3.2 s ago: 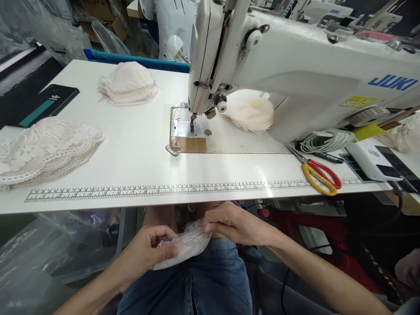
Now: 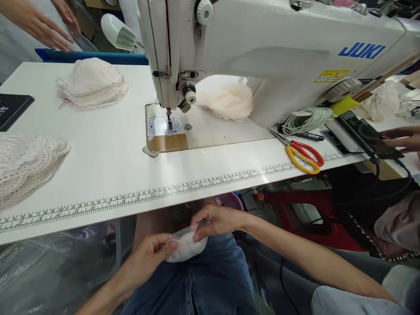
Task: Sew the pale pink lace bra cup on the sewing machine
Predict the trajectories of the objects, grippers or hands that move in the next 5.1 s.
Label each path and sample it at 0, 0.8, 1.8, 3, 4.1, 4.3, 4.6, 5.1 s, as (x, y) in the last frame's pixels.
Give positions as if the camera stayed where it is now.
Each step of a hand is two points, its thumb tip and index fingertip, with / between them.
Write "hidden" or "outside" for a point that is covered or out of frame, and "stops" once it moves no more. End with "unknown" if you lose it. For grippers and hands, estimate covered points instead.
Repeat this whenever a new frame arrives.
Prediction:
pale pink lace bra cup: (185, 246) (180, 248) (179, 258) (176, 261) (167, 171) (168, 165) (167, 127) (165, 163)
pale pink lace bra cup: hidden hidden hidden hidden (213, 148) (222, 129) (228, 131) (228, 131)
left hand: (183, 242)/(189, 249) (178, 252)/(182, 250) (180, 269)/(180, 266) (174, 262)/(169, 267) (182, 135)/(165, 151) (180, 138)/(165, 152) (140, 113)/(137, 127) (151, 182)/(165, 185)
right hand: (193, 245)/(194, 240) (189, 251)/(190, 244) (185, 263)/(182, 258) (192, 258)/(190, 252) (246, 115)/(249, 129) (227, 137)/(224, 126) (189, 130)/(195, 136) (178, 172)/(174, 171)

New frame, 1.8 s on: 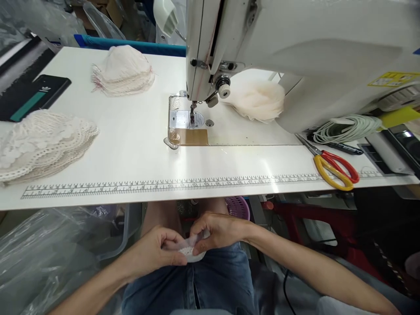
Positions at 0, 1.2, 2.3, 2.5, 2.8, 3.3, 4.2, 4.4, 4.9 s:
pale pink lace bra cup: (189, 250) (185, 252) (194, 163) (197, 157) (200, 117) (187, 155) (190, 155) (189, 157) (187, 157)
pale pink lace bra cup: hidden hidden (232, 147) (246, 127) (252, 131) stops
left hand: (190, 261)/(189, 258) (184, 253)/(178, 256) (215, 128)/(192, 142) (214, 131)/(194, 143) (179, 100)/(172, 115) (172, 172)/(185, 177) (174, 174)/(186, 176) stops
right hand: (194, 256)/(191, 251) (202, 252)/(199, 246) (280, 115)/(280, 130) (255, 136)/(253, 124) (221, 123)/(224, 131) (199, 166)/(194, 164) (234, 156)/(228, 164) (209, 203)/(202, 206) (191, 187)/(187, 189)

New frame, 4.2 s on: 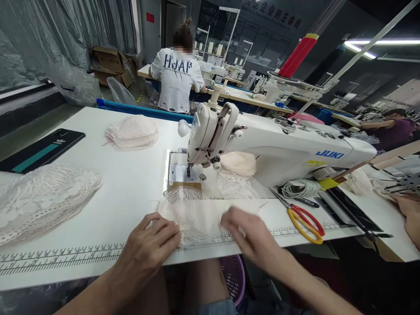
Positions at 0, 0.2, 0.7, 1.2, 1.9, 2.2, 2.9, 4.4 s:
pale pink lace bra cup: (190, 215) (189, 217) (187, 217) (189, 216) (183, 212) (184, 211) (184, 213) (181, 203)
left hand: (176, 237)/(185, 236) (178, 235)/(182, 238) (177, 235)/(184, 237) (176, 236)/(183, 239) (177, 242)/(181, 243) (176, 239)/(184, 242) (176, 245)/(182, 246) (191, 225)/(189, 221)
right hand: (227, 219)/(223, 226) (209, 271)/(202, 274) (191, 251)/(186, 253) (261, 267)/(263, 275) (195, 239)/(183, 237) (194, 232)/(187, 237) (196, 241)/(187, 244) (190, 208)/(192, 195)

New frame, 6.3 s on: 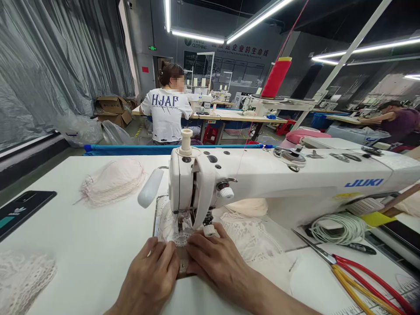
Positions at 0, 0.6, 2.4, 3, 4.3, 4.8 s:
pale pink lace bra cup: (248, 237) (248, 237) (248, 237) (248, 237) (248, 237) (229, 248)
left hand: (169, 256)/(176, 256) (159, 224)/(173, 223) unknown
right hand: (187, 260)/(193, 258) (186, 254)/(186, 237) unknown

